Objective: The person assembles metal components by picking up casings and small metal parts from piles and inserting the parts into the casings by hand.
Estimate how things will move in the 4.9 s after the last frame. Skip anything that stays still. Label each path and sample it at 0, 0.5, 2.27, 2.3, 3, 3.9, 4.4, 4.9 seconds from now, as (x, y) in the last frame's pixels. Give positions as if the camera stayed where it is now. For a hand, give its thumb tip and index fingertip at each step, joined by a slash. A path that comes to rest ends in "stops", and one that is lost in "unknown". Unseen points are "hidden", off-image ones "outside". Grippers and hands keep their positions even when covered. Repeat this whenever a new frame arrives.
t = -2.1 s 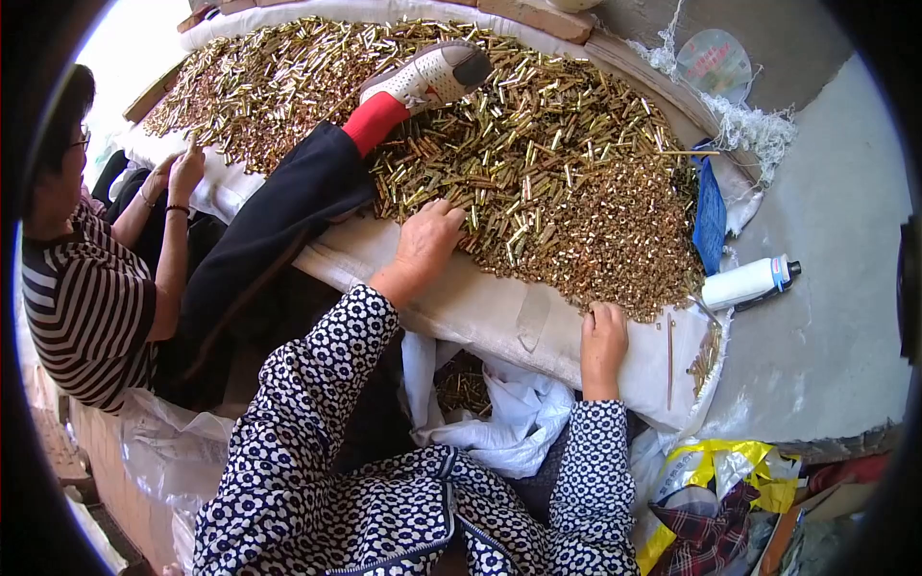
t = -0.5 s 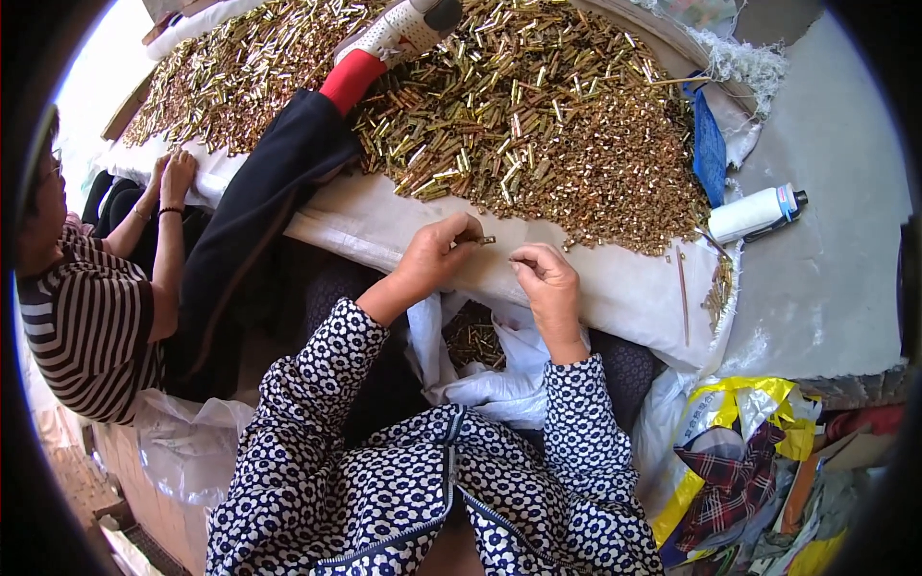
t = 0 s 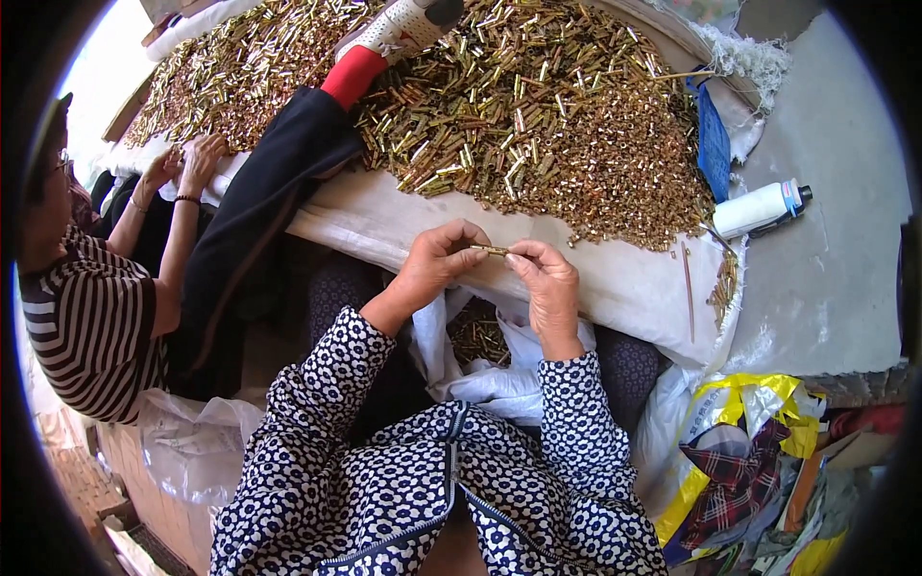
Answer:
left hand: (483, 251)/(484, 247) (497, 253)/(495, 245) (477, 239)/(479, 240) (477, 239)/(479, 240) (507, 261)/(501, 256) (451, 206)/(456, 200) (486, 253)/(487, 244) (493, 254)/(493, 253)
right hand: (510, 257)/(510, 249) (512, 262)/(513, 255) (503, 267)/(509, 254) (504, 267)/(509, 253) (515, 274)/(516, 267) (557, 250)/(558, 241) (519, 260)/(520, 255) (522, 261)/(524, 253)

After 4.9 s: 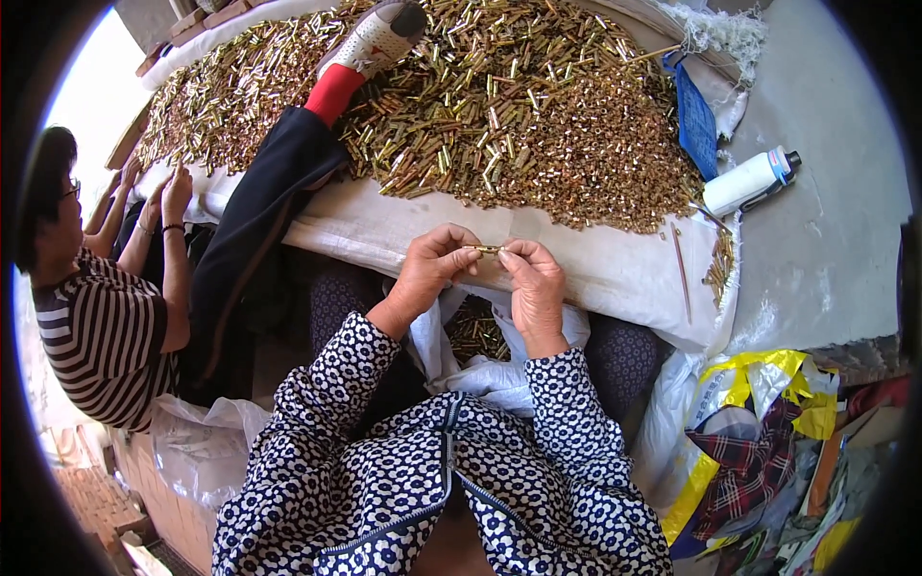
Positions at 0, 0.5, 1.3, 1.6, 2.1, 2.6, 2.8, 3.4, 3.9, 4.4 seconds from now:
left hand: (476, 250)/(476, 250) (480, 246)/(485, 242) (482, 245)/(487, 244) (486, 246)/(489, 243) (499, 246)/(498, 244) (472, 227)/(478, 238) (476, 232)/(481, 243) (481, 236)/(483, 242) (511, 259)/(507, 256) (447, 171)/(436, 158)
right hand: (505, 255)/(507, 247) (513, 253)/(515, 248) (516, 258)/(516, 254) (511, 257)/(511, 255) (523, 267)/(524, 260) (503, 261)/(505, 250) (502, 260)/(504, 252) (506, 261)/(506, 256) (571, 237)/(572, 223) (578, 230)/(575, 219)

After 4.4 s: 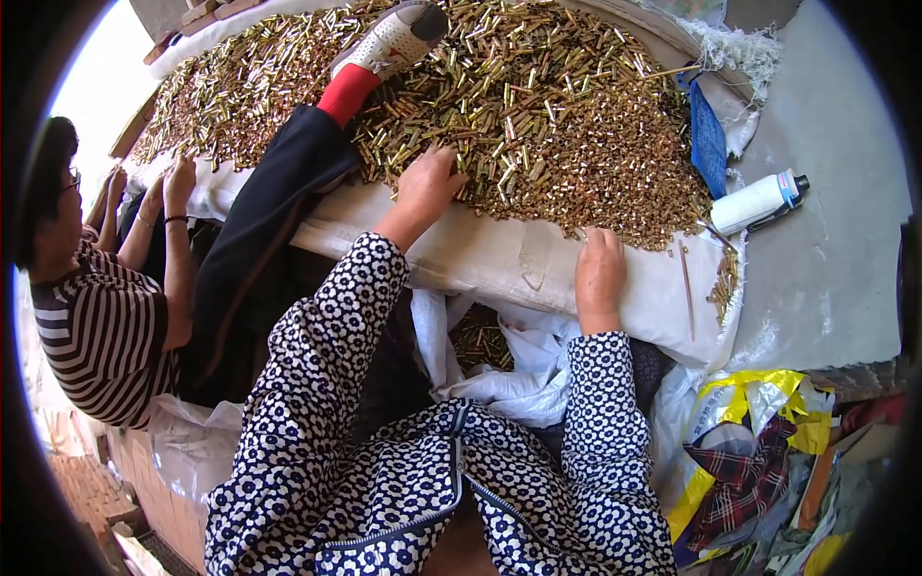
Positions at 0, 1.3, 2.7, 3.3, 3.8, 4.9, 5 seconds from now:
left hand: (460, 178)/(449, 164) (485, 237)/(487, 243) (474, 214)/(478, 198) (477, 234)/(479, 233) (480, 239)/(482, 241) (446, 194)/(449, 191) (445, 198)/(448, 192)
right hand: (588, 243)/(585, 232) (504, 265)/(508, 259) (569, 249)/(568, 240) (500, 265)/(501, 255) (504, 268)/(505, 261) (570, 241)/(568, 235) (568, 242)/(565, 238)

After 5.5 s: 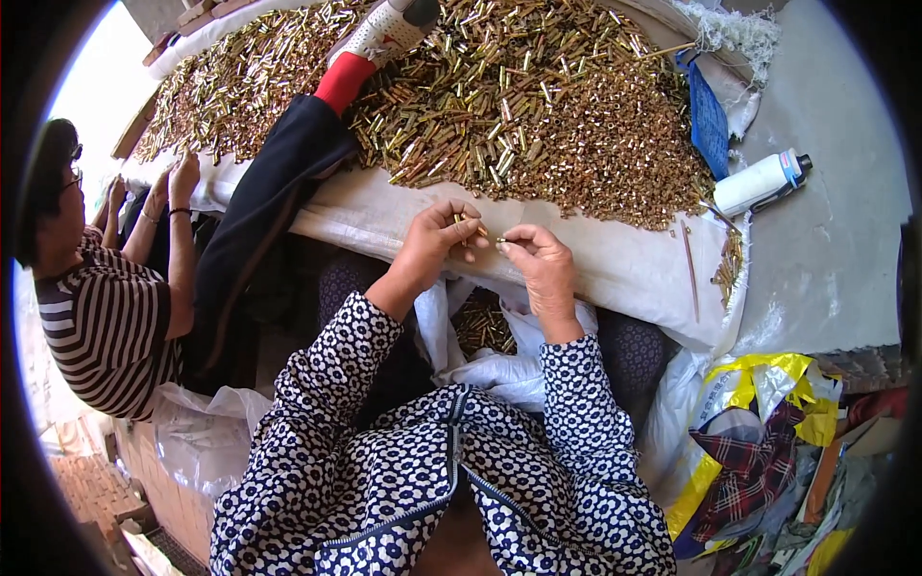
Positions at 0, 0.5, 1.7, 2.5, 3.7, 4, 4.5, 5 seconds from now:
small metal insert: hidden hidden (547, 223) (484, 237) hidden hidden hidden hidden
brass tube casing: hidden hidden hidden hidden hidden hidden (438, 194) (482, 240)
left hand: (474, 218)/(477, 215) (478, 225)/(483, 226) (471, 208)/(474, 213) (459, 218)/(465, 226) (502, 293)/(509, 278) (444, 199)/(443, 193) (452, 197)/(451, 186) (468, 227)/(470, 229)
right hand: (503, 245)/(505, 237) (501, 248)/(502, 239) (555, 227)/(553, 222) (489, 243)/(486, 234) (517, 232)/(513, 222) (516, 233)/(513, 227) (514, 240)/(509, 234) (495, 250)/(496, 241)

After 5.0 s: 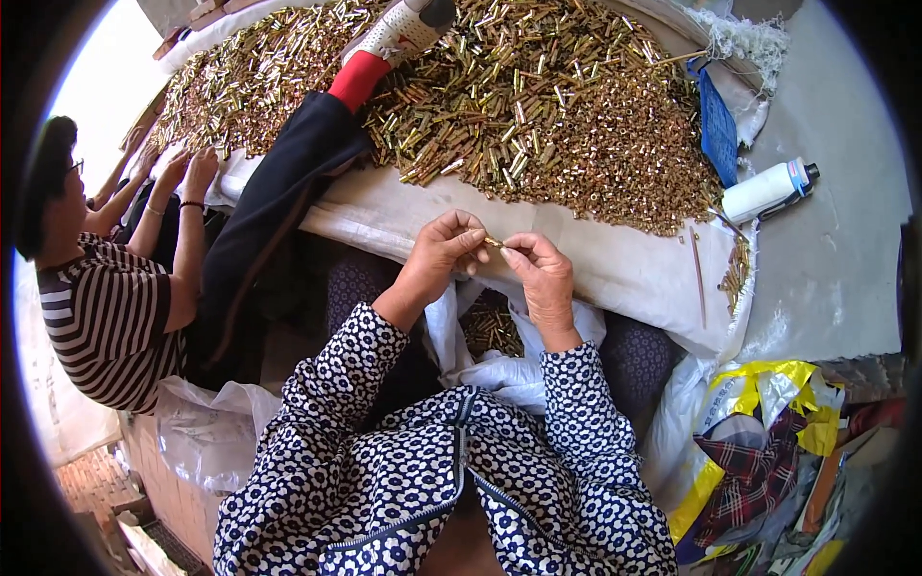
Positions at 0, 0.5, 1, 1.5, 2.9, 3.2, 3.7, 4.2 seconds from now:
left hand: (478, 229)/(481, 231) (502, 245)/(502, 235) (487, 226)/(489, 217) (454, 179)/(453, 174) (504, 241)/(503, 234) (509, 251)/(514, 244) (429, 181)/(426, 179) (456, 196)/(459, 183)
right hand: (505, 252)/(506, 243) (517, 255)/(516, 246) (579, 221)/(578, 214) (577, 226)/(575, 221) (516, 251)/(514, 241) (536, 215)/(536, 201) (532, 208)/(531, 207) (521, 234)/(520, 221)

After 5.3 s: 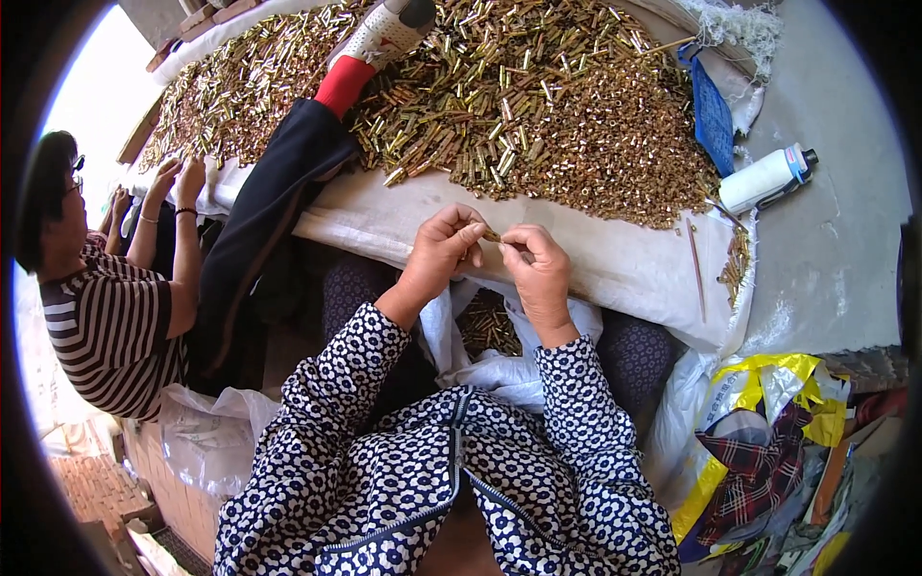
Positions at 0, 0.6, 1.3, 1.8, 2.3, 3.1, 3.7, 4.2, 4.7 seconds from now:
brass tube casing: hidden hidden hidden hidden hidden hidden hidden (466, 212) (486, 233)
left hand: (484, 229)/(482, 233) (515, 287)/(518, 272) (482, 207)/(485, 203) (478, 244)/(477, 235) (473, 230)/(476, 229) (504, 246)/(505, 240) (458, 174)/(454, 160) (470, 210)/(467, 206) (472, 220)/(473, 221)
right hand: (506, 250)/(509, 245) (539, 203)/(539, 189) (540, 215)/(536, 210) (505, 243)/(502, 235) (505, 245)/(502, 232) (530, 210)/(531, 195) (531, 204)/(532, 202) (520, 228)/(519, 223) (499, 241)/(500, 233)

